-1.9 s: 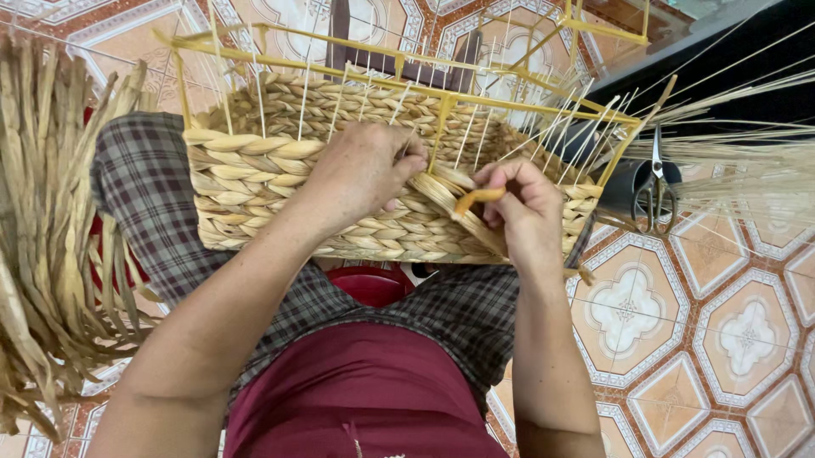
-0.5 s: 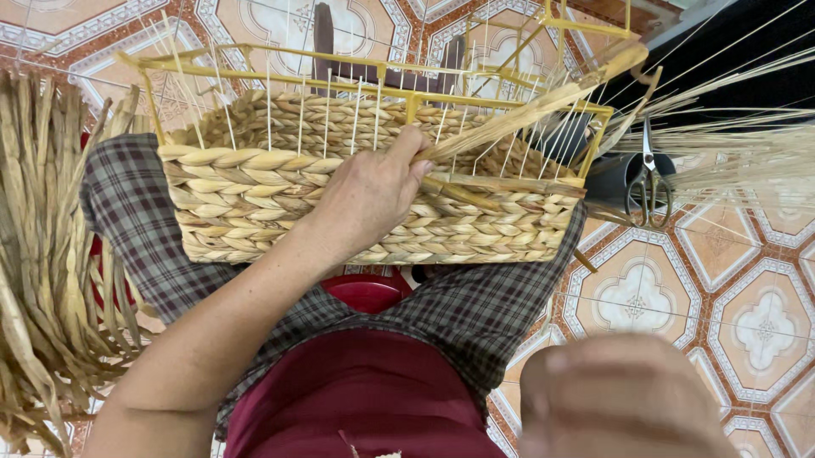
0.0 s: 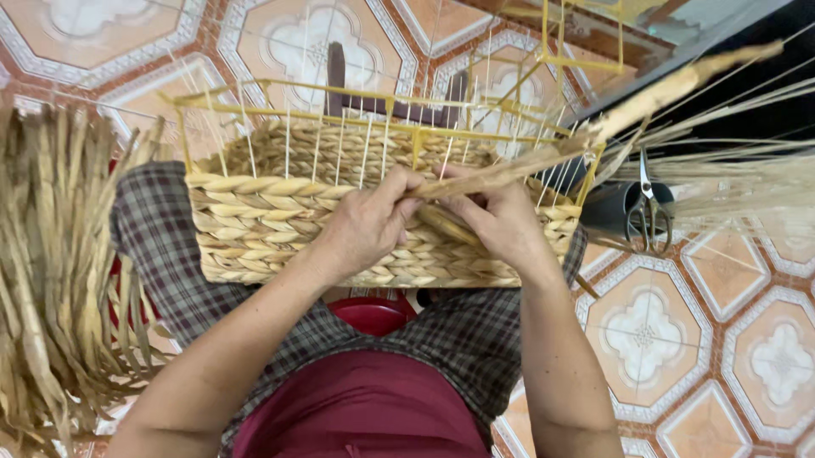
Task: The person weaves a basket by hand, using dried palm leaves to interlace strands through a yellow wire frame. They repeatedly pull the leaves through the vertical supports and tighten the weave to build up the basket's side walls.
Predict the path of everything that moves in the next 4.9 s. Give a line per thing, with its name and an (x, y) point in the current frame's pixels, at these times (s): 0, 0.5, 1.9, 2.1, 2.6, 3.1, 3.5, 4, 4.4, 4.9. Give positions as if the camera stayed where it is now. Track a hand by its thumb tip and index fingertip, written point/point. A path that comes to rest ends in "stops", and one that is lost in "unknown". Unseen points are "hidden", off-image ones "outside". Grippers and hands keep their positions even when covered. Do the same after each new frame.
woven basket with yellow wire frame: (382, 193) (391, 199) (397, 207) (435, 202) (423, 205) (406, 197) (411, 213) (409, 198) (395, 196) (400, 197)
dried palm leaf strand: (586, 137) (490, 214) (476, 228) (498, 223) (490, 230) (522, 238) stops
dried palm leaf strand: (452, 229) (452, 229) (452, 229) (452, 229) (452, 229) (474, 251) (488, 237) (515, 210) (520, 203) (524, 209)
left hand: (417, 200)/(419, 189) (438, 200)/(442, 199) (416, 233)/(420, 189) (396, 235)/(400, 195) (395, 236)/(419, 204) (444, 202)/(440, 170) (465, 227)/(457, 218) (446, 208)/(447, 198) (457, 201)/(455, 200) (437, 194)/(439, 173)
right hand: (449, 200)/(444, 173) (462, 230)/(469, 199) (483, 239)/(492, 239) (510, 232)/(515, 232) (507, 245)/(512, 238) (459, 267)/(473, 239) (490, 228)/(485, 209) (484, 201)/(475, 187) (495, 227)/(512, 201) (502, 224)/(515, 214)

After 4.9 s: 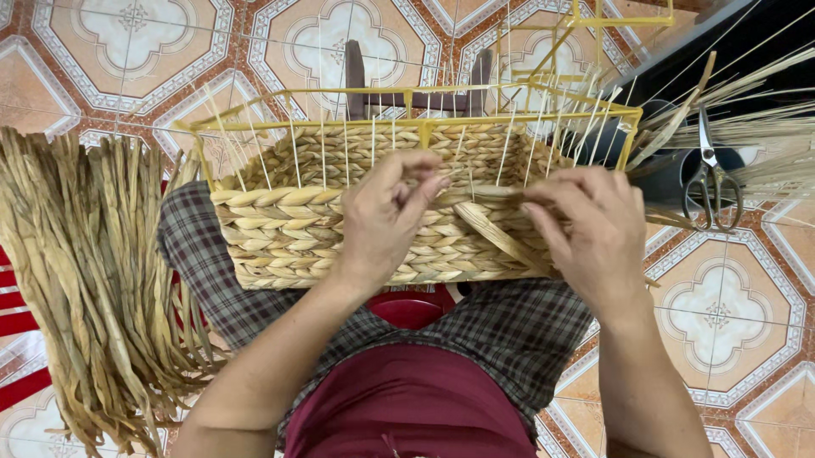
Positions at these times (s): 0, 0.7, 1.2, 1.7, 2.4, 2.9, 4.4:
dried palm leaf strand: (499, 235) (496, 209) (609, 178) (631, 204) (561, 224) stops
dried palm leaf strand: (522, 195) (544, 207) (544, 207) (544, 207) (554, 227) (557, 162) (576, 219)
left hand: (450, 184)/(451, 162) (487, 181)/(492, 177) (493, 195)/(492, 187) (511, 190)/(504, 192) (501, 197)/(509, 172) (524, 182)/(517, 175) (244, 219)/(217, 184)
right hand: (523, 208)/(536, 196) (504, 223)/(517, 208) (530, 188)/(521, 158) (541, 207)/(539, 182) (541, 257)/(541, 225) (543, 179)/(543, 152) (617, 203)/(607, 186)

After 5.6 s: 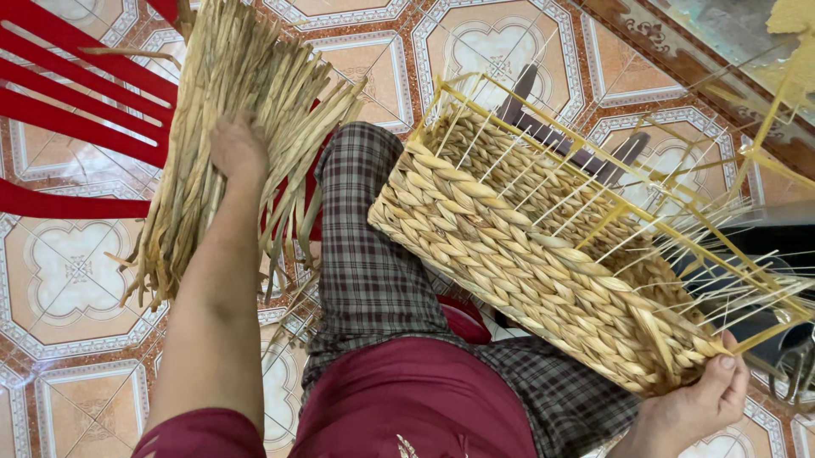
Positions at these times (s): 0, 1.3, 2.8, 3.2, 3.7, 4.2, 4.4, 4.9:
woven basket with yellow wire frame: (560, 242) (594, 246) (597, 245) (599, 240) (605, 253) (605, 250) (604, 252) (609, 246)
long dried palm leaf strand: hidden (632, 367) (774, 389) (674, 347) outside outside (744, 340) (727, 339)
left hand: (260, 130)/(252, 122) (584, 354)/(612, 338) (658, 320)/(665, 312) (674, 299)/(676, 289) (665, 302)/(661, 298) (686, 304)/(679, 297) (679, 311)/(674, 309) (682, 282)/(684, 269)
right hand: (726, 358)/(723, 334) (754, 428)/(740, 401) (663, 308)/(680, 306) (660, 367)/(685, 357) (701, 341)/(710, 322) (726, 342)/(727, 335) (738, 350)/(772, 337) (728, 362)/(755, 355)

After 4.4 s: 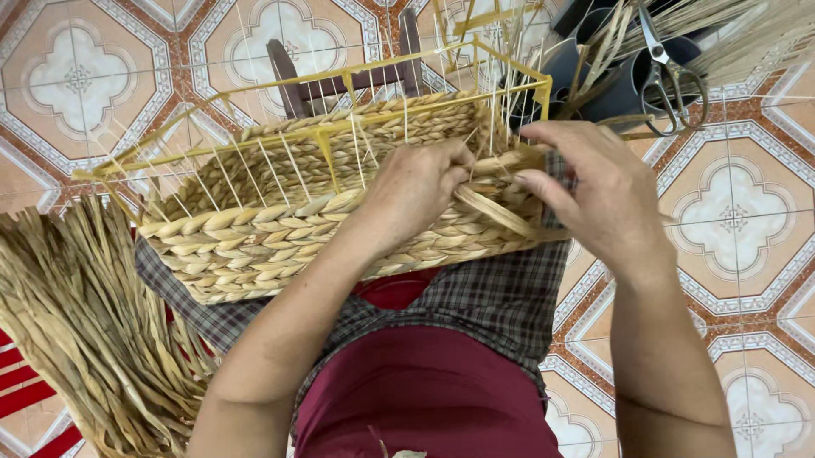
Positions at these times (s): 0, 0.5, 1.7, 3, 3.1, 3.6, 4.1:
dried palm leaf strand: (503, 216) (503, 216) (540, 111) (521, 195) stops
long dried palm leaf strand: (522, 159) (505, 172) hidden (595, 89) (564, 100) (535, 161) (560, 174)
left hand: (468, 175)/(470, 173) (425, 161)/(424, 147) (479, 176)/(478, 163) (481, 165)/(479, 162) (481, 166)/(480, 157) (502, 167)/(501, 164) (490, 155)/(497, 139)
right hand: (518, 174)/(525, 145) (520, 190)/(533, 167) (513, 149)/(507, 124) (602, 149)/(592, 121) (547, 168)/(546, 146) (524, 185)/(535, 161) (574, 172)/(592, 165)

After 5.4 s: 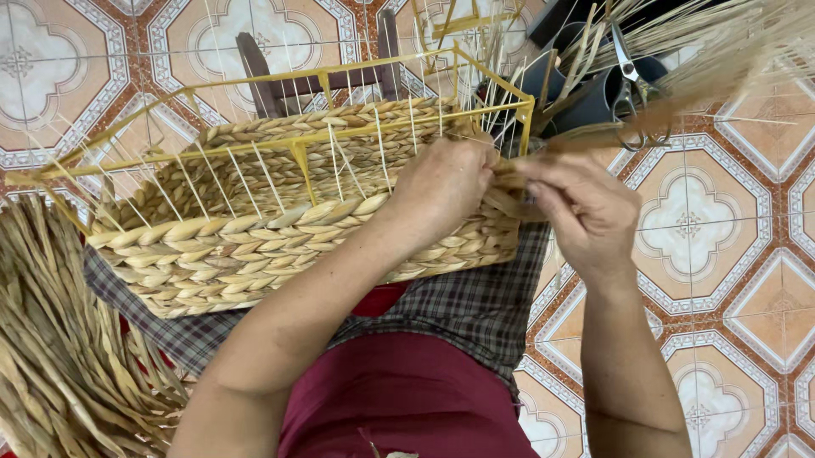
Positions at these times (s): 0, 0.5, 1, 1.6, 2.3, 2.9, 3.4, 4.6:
woven basket with yellow wire frame: (309, 201) (316, 194) (313, 195) (321, 196) (321, 189) (318, 186) (313, 192) (312, 177)
dried palm leaf strand: (599, 134) (528, 181) (553, 173) (543, 182) (534, 191) (536, 185) (559, 198) hidden
long dried palm leaf strand: (516, 206) (538, 209) (534, 208) (562, 74) (521, 64) (490, 112) (580, 155) (543, 146)
left hand: (490, 172)/(492, 174) (504, 161)/(514, 156) (500, 188)/(515, 132) (516, 203)/(496, 195) (511, 162)/(516, 158) (501, 163)/(506, 141) (496, 177)/(518, 141) (470, 26)/(456, 19)
right hand: (528, 180)/(532, 158) (542, 187)/(543, 186) (549, 219)/(556, 203) (506, 172)/(505, 151) (565, 125)/(558, 122) (587, 138)/(565, 139) (652, 173)/(614, 164) (577, 139)/(555, 109)

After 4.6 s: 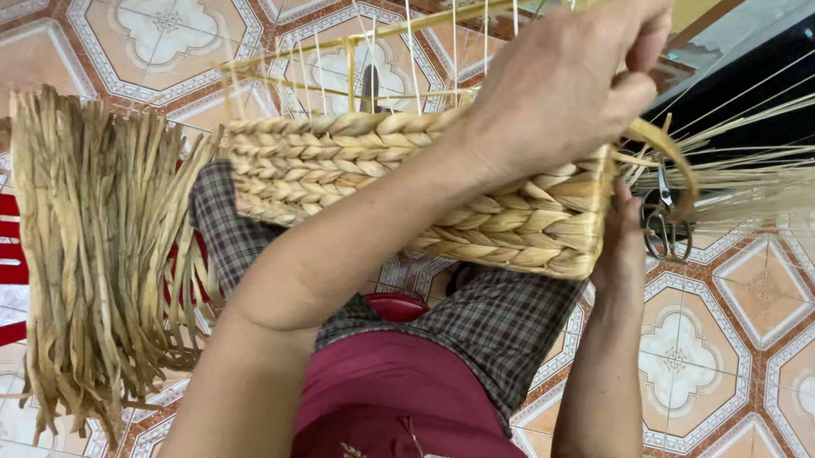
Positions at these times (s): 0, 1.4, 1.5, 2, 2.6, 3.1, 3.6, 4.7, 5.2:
woven basket with yellow wire frame: (414, 159) (434, 196) (432, 200) (417, 194) (415, 195) (413, 199) (428, 198) stops
long dried palm leaf strand: (669, 153) (385, 335) (385, 335) (384, 330) (500, 241) (463, 211) (436, 219) (396, 234) (396, 234)
left hand: (631, 66)/(630, 55) (307, 202)/(318, 190) (311, 195)/(316, 186) (335, 196)/(353, 187) (361, 206)/(351, 190) (351, 193)/(349, 189) (352, 194)/(366, 182) (361, 208)/(365, 197) (385, 206)/(399, 194)
right hand: (632, 202)/(611, 179) (350, 208)/(336, 164) (334, 199)/(318, 185) (419, 216)/(415, 201) (421, 201)/(405, 168) (366, 251)/(359, 241) (446, 223)/(464, 218) (413, 209)/(400, 198) (463, 221)/(471, 204)

